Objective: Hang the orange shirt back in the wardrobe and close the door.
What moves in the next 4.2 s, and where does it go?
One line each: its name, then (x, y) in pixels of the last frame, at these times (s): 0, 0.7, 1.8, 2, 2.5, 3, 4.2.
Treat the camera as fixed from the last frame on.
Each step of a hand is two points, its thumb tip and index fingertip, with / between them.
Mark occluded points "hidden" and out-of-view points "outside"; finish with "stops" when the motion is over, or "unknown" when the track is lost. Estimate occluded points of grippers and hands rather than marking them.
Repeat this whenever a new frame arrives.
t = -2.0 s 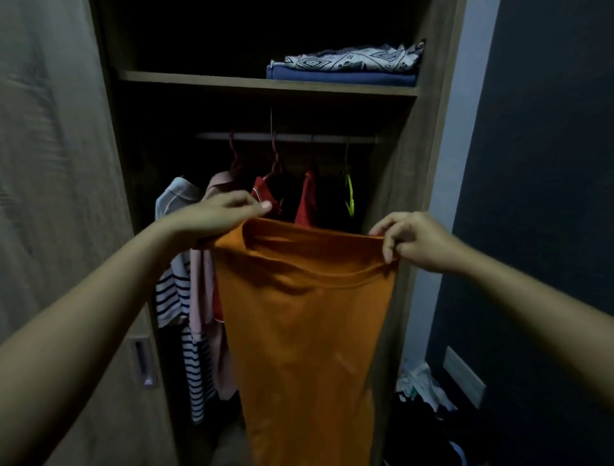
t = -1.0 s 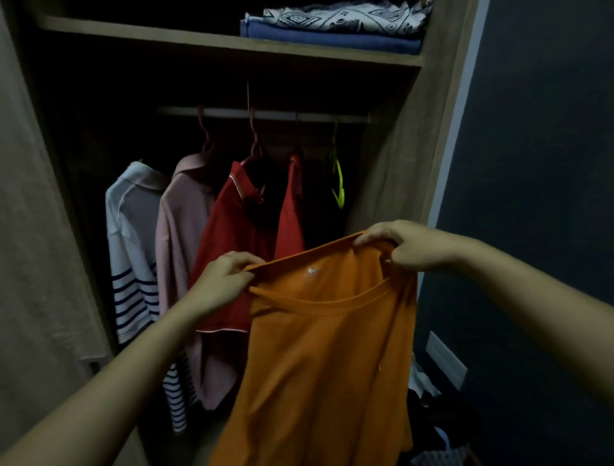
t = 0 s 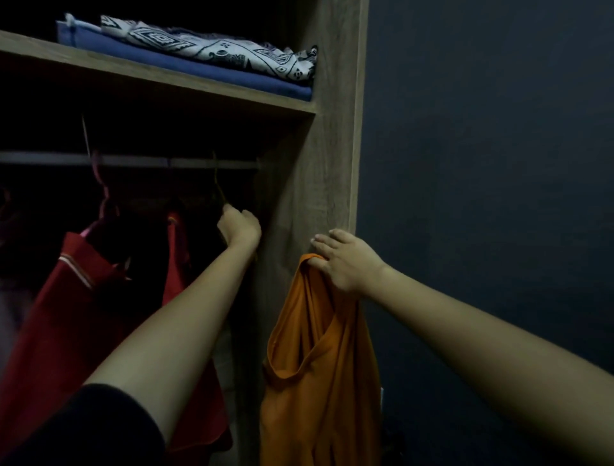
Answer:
orange T-shirt: (321, 384) (332, 426) hidden outside outside outside hidden
lime green plastic hanger: (224, 200) (203, 295) (360, 426) (378, 416) (406, 377) (394, 353) (269, 450)
left hand: (239, 211)/(232, 210) (164, 359)/(165, 333) outside outside outside outside outside
right hand: (319, 266)/(300, 249) (316, 282)/(300, 252) (372, 344)/(359, 320) (386, 315)/(368, 305) (422, 331)/(410, 319) (407, 317)/(395, 319) (361, 329)/(373, 375)

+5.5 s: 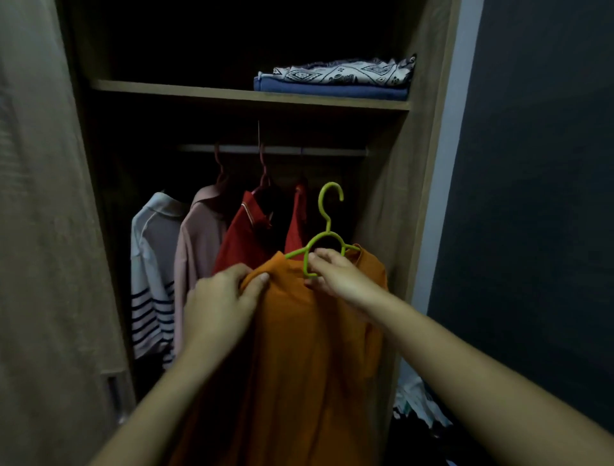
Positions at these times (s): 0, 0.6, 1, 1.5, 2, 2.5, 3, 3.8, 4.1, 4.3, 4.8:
orange T-shirt: (297, 370) (331, 281) (323, 239) (326, 243) (307, 171) (307, 171) (307, 171) (331, 268) (336, 276) (340, 275) (338, 282)
lime green plastic hanger: (324, 246) (332, 200) (333, 167) (331, 176) (325, 170) (325, 170) (325, 170) (326, 177) stops
plain red shirt: (296, 226) (287, 263) (293, 252) (291, 254) (296, 201) (296, 201) (296, 201) (307, 270) (306, 277) (302, 275) (294, 281)
left hand: (270, 269)/(259, 278) (305, 204)/(286, 188) (305, 210)/(307, 193) (303, 208)/(297, 190) (299, 71)/(294, 63) (298, 69)/(292, 55) (302, 67)/(308, 59) (324, 213)/(304, 195) (303, 207)/(304, 209) (299, 208)/(298, 211) (292, 247)/(276, 235)
right hand: (308, 256)/(309, 250) (315, 222)/(323, 204) (328, 187)/(327, 181) (334, 194)/(334, 196) (326, 121)/(331, 104) (335, 97)/(343, 64) (388, 59)/(384, 53) (328, 206)/(343, 191) (343, 209)/(341, 219) (347, 207)/(344, 216) (348, 255)/(359, 236)

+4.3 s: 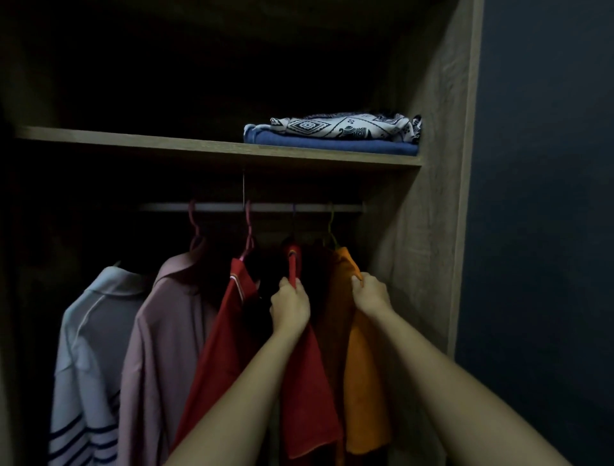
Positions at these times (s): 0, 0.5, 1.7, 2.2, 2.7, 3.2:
plain red shirt: (307, 375) (296, 384) (296, 384) (296, 384) (296, 384) hidden
wooden sliding wardrobe door: hidden outside outside outside (74, 426) (246, 380)
left hand: (296, 280)/(294, 282) (292, 337)/(269, 319) outside outside/(51, 463) outside/(258, 433) (371, 439)/(394, 401)
right hand: (354, 275)/(351, 286) (366, 343)/(376, 314) outside outside outside outside

